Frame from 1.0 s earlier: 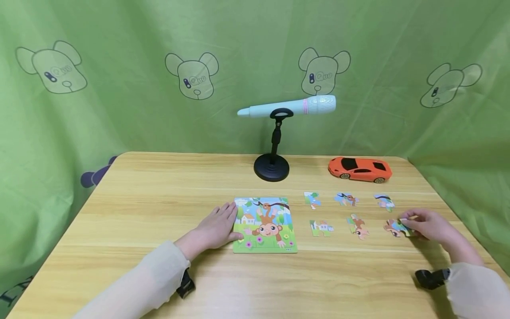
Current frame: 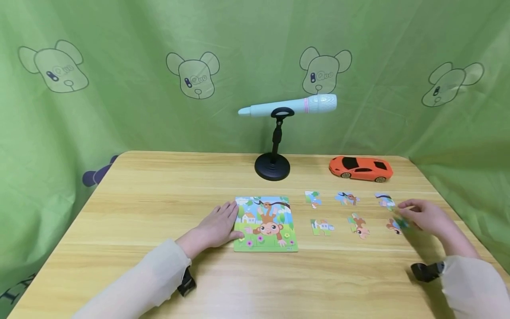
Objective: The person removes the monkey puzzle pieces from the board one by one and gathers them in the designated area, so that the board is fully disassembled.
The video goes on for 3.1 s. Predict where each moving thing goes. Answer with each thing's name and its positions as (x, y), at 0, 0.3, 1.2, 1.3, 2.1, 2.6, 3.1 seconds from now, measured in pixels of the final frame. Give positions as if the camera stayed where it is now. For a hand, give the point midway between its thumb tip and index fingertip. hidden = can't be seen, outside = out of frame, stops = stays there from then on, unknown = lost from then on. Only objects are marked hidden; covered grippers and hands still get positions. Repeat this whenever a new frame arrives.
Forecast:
right hand: (407, 207) (378, 194) (278, 221) (269, 229) (263, 239) (260, 233) (265, 224)

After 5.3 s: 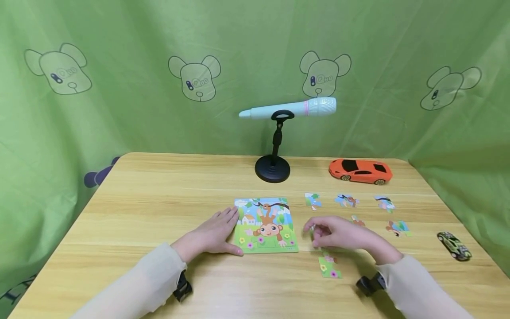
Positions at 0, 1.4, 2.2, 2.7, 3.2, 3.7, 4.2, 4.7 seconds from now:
green edge puzzle piece with pink flower and monkey chin: (267, 241) (267, 241) (268, 240) (274, 238) (270, 237) (286, 235) (353, 254) (372, 267)
right hand: (320, 237) (284, 238) (286, 230) (292, 228) (290, 229) (307, 228) (372, 244) (388, 255)

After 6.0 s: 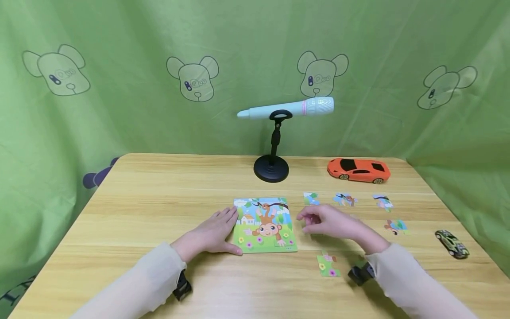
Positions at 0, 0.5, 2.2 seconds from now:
right hand: (312, 225) (298, 230) (295, 227)

